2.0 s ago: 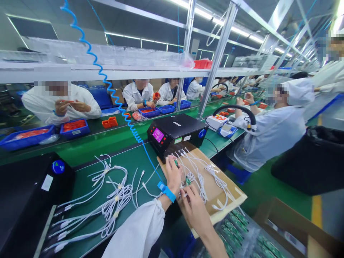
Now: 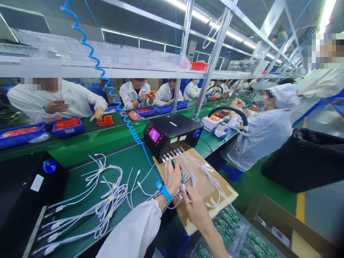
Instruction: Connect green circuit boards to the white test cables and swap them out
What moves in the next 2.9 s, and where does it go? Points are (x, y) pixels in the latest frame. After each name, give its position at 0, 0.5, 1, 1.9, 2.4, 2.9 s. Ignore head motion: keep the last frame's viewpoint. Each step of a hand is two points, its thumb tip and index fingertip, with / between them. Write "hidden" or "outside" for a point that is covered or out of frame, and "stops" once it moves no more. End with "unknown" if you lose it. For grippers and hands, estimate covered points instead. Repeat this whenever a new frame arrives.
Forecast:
green circuit board: (181, 174) (161, 161) (180, 187) (223, 237) outside outside
white test cable: (185, 190) (186, 187) (189, 180) stops
left hand: (176, 155)/(178, 162) (154, 146)/(157, 152) (177, 164)/(181, 172) (206, 223)/(206, 210) (198, 221)/(201, 213) (194, 219)/(196, 214)
right hand: (182, 190)/(183, 198) (185, 193)/(186, 200) (192, 205)/(185, 184) (223, 242)/(216, 225) outside outside

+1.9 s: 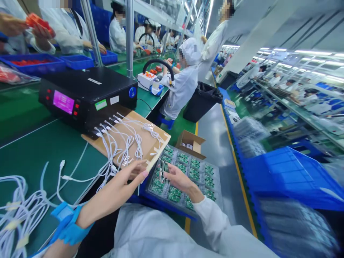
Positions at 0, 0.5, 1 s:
green circuit board: (163, 170) (164, 197) (162, 200)
left hand: (148, 172)/(148, 161) (142, 175)/(145, 166) (137, 176)/(141, 169)
right hand: (163, 174)/(159, 165) (161, 189)/(164, 191) (157, 190)/(160, 193)

